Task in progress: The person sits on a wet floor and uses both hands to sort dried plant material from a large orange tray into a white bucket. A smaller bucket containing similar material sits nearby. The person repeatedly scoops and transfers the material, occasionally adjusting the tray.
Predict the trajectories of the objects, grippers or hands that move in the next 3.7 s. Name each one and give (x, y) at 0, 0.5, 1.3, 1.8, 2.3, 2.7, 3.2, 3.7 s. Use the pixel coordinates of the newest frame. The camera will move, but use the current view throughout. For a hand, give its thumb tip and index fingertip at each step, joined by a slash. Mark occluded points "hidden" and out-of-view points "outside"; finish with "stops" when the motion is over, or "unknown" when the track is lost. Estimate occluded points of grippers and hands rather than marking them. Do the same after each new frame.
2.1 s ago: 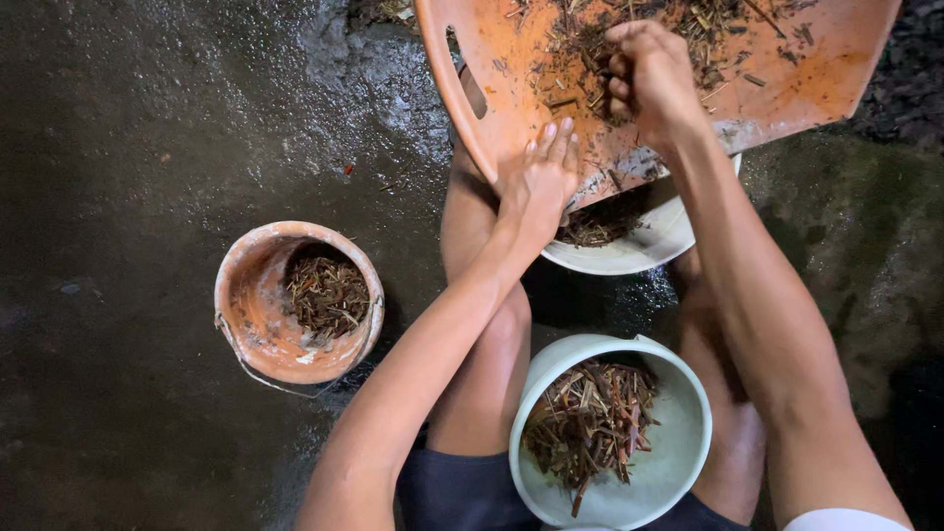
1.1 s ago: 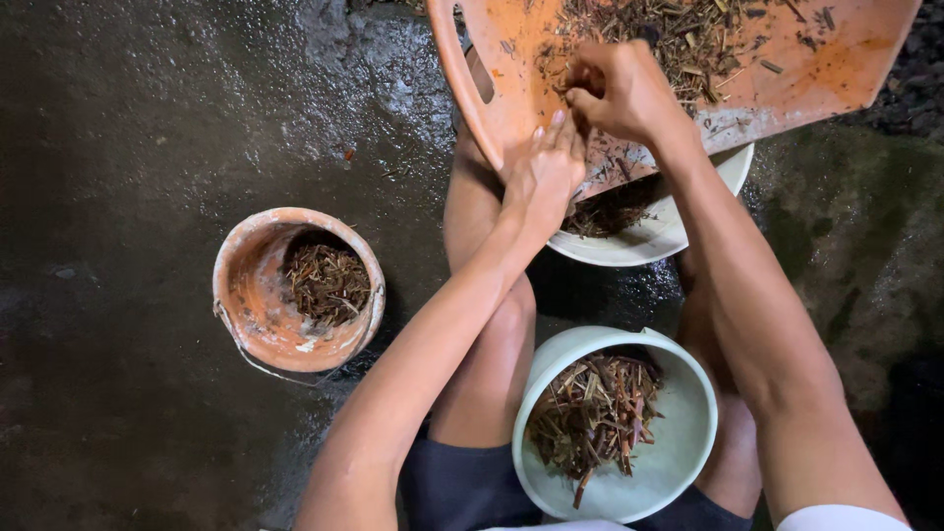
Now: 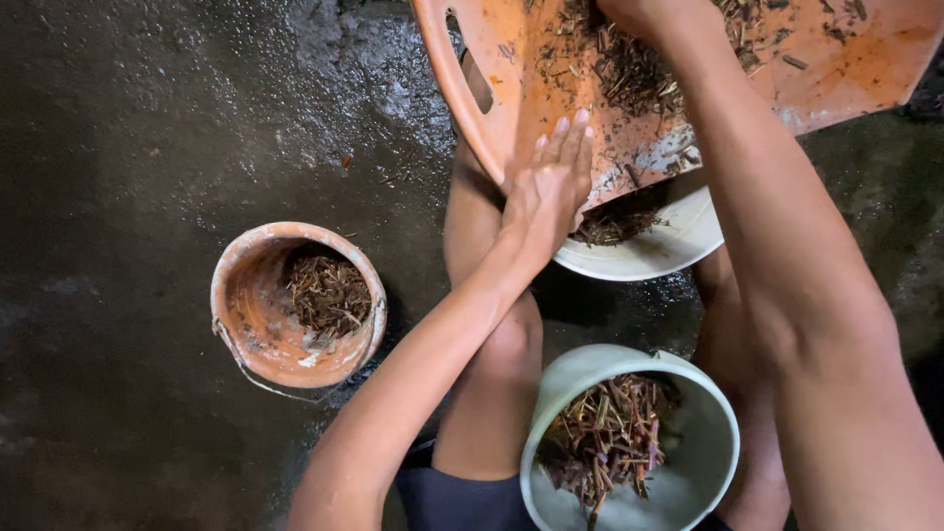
large orange plastic tray: (671, 62) (667, 64) (676, 63) (668, 60) (667, 58) (677, 54) (662, 43) (654, 45)
left hand: (561, 180)/(579, 136) (572, 173)/(576, 143) (572, 176)/(579, 140) (581, 170)/(578, 133) (569, 175)/(580, 134) (564, 175)/(578, 132) (566, 180)/(579, 126) (563, 198)/(582, 128)

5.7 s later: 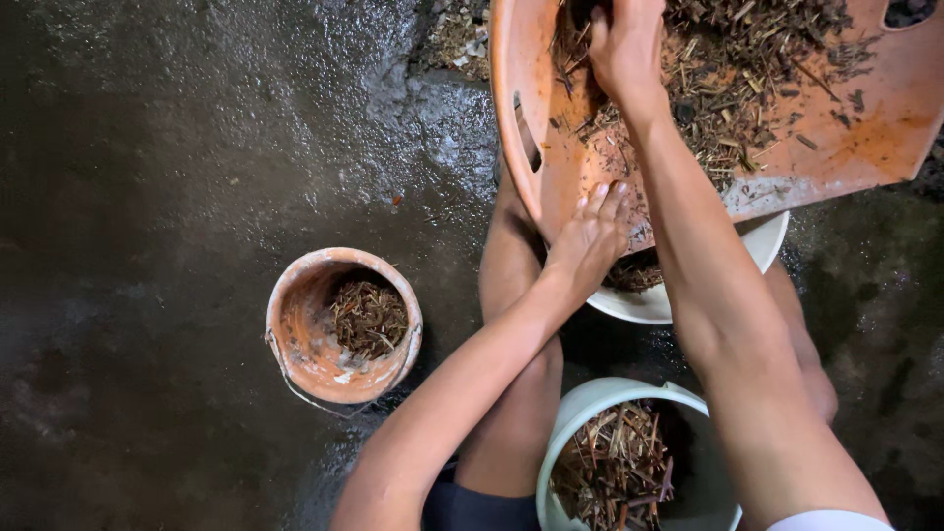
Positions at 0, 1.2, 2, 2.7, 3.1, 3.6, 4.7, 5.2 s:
large orange plastic tray: (715, 100) (725, 101) (719, 113) (721, 111) (691, 92) (692, 102) (779, 140) (783, 150)
handful of dried plant pieces: hidden hidden hidden hidden hidden (705, 80) (731, 161) (753, 158)
left hand: (608, 232)/(622, 199) (606, 232)/(620, 196) (584, 209)/(610, 186) (620, 245)/(626, 220) (625, 254)/(635, 239) (624, 257)/(636, 229) (603, 243)/(636, 232) (599, 245)/(632, 235)
right hand: (602, 11)/outside (607, 38)/(618, 57) (619, 160)/(613, 163) unknown

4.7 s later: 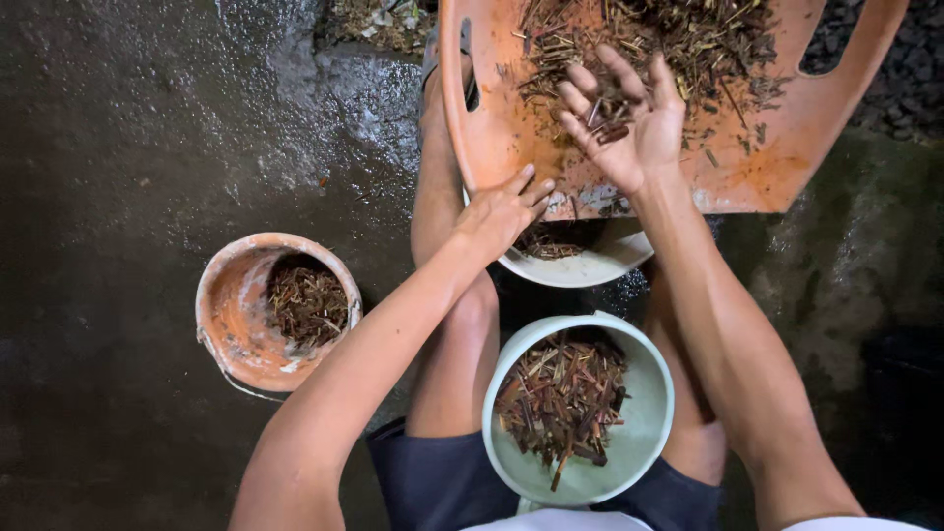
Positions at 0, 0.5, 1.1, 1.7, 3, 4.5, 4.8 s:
large orange plastic tray: (656, 96) (661, 105) (656, 110) (636, 110) (654, 98) stops
handful of dried plant pieces: (612, 115) (634, 113) (682, 137) (596, 408) hidden hidden hidden
left hand: (519, 207)/(548, 194) (517, 209)/(546, 197) (516, 207)/(546, 195) (514, 207)/(542, 193) (510, 212)/(542, 193) (525, 200)/(539, 177) (512, 212)/(540, 175)
right hand: (662, 53)/(589, 55) (637, 83)/(624, 86) (666, 114)/(669, 95) (628, 413)/(588, 361) (650, 43)/(656, 35) (550, 52)/(539, 31) (604, 32)/(613, 30)

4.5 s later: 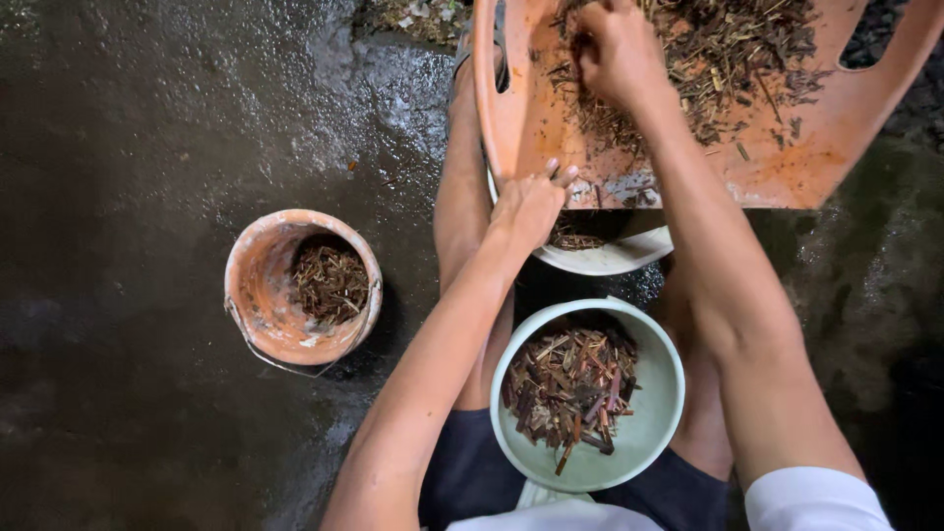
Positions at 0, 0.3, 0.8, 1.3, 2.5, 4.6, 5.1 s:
large orange plastic tray: (693, 91) (694, 93) (695, 93) (689, 93) (645, 106) (670, 74) (668, 84)
left hand: (553, 194)/(569, 172) (540, 205)/(570, 170) (538, 203)/(568, 172) (549, 195)/(562, 182) (547, 178)/(567, 153) (563, 180)/(557, 209) (565, 191)/(563, 209)
right hand: (590, 47)/(581, 25) (649, 28)/(658, 27) (650, 51)/(643, 52) (694, 53)/(664, 62) (466, 454)/(480, 322) outside unknown

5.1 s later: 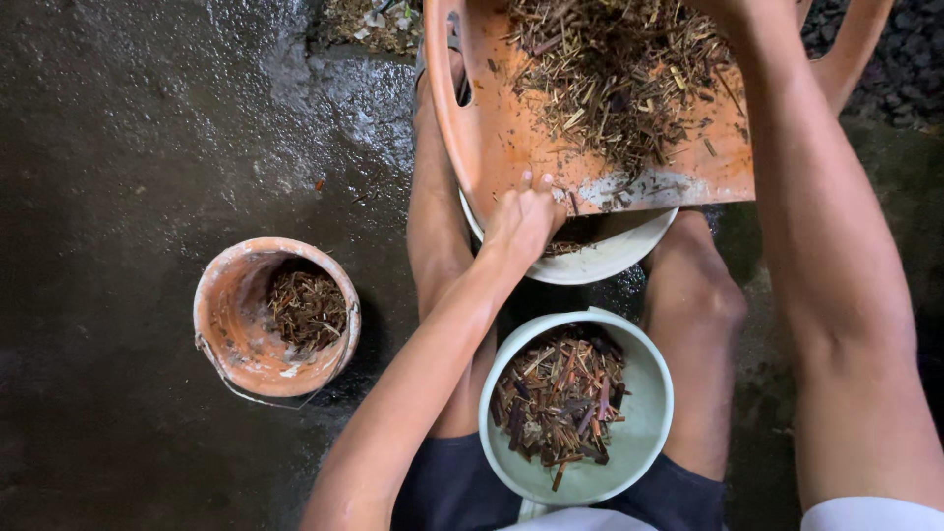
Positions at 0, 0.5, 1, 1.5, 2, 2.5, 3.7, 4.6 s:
large orange plastic tray: (642, 89) (630, 102) (634, 127) (635, 138) (631, 137) (630, 132) (632, 130) (636, 126)
small bunch of bark scraps: hidden hidden hidden hidden (602, 139) (770, 138) hidden hidden
left hand: (548, 205)/(548, 224) (537, 217)/(541, 225) (538, 196)/(537, 202) (525, 209)/(541, 177) (521, 209)/(540, 169) (520, 206)/(532, 164) (522, 206)/(537, 169) (500, 200)/(517, 142)

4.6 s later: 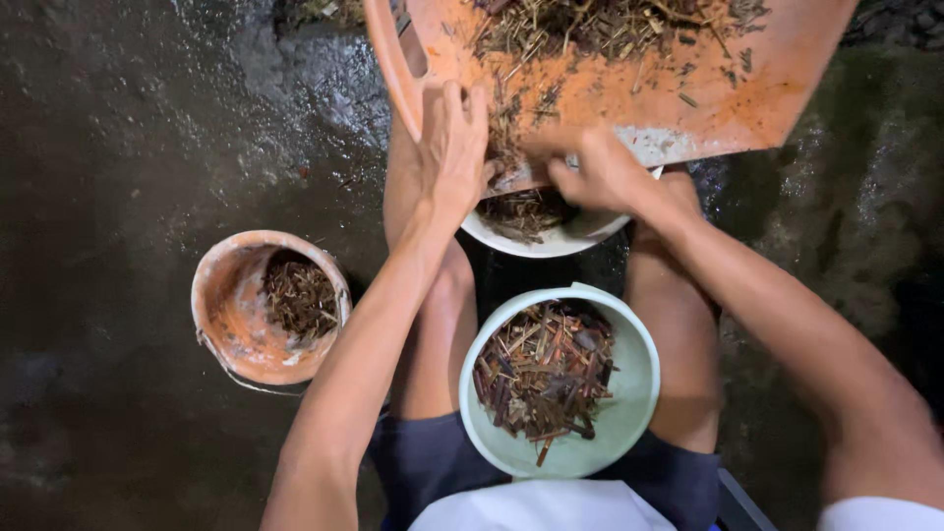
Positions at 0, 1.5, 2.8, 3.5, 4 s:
left hand: (472, 156)/(478, 92) (475, 162)/(497, 96) (522, 142)/(501, 115) (495, 114)/(494, 106) (505, 134)/(499, 128)
right hand: (557, 169)/(533, 161) (603, 18)/outside (518, 91)/(517, 23) (541, 96)/(522, 51) (500, 132)/(498, 116)

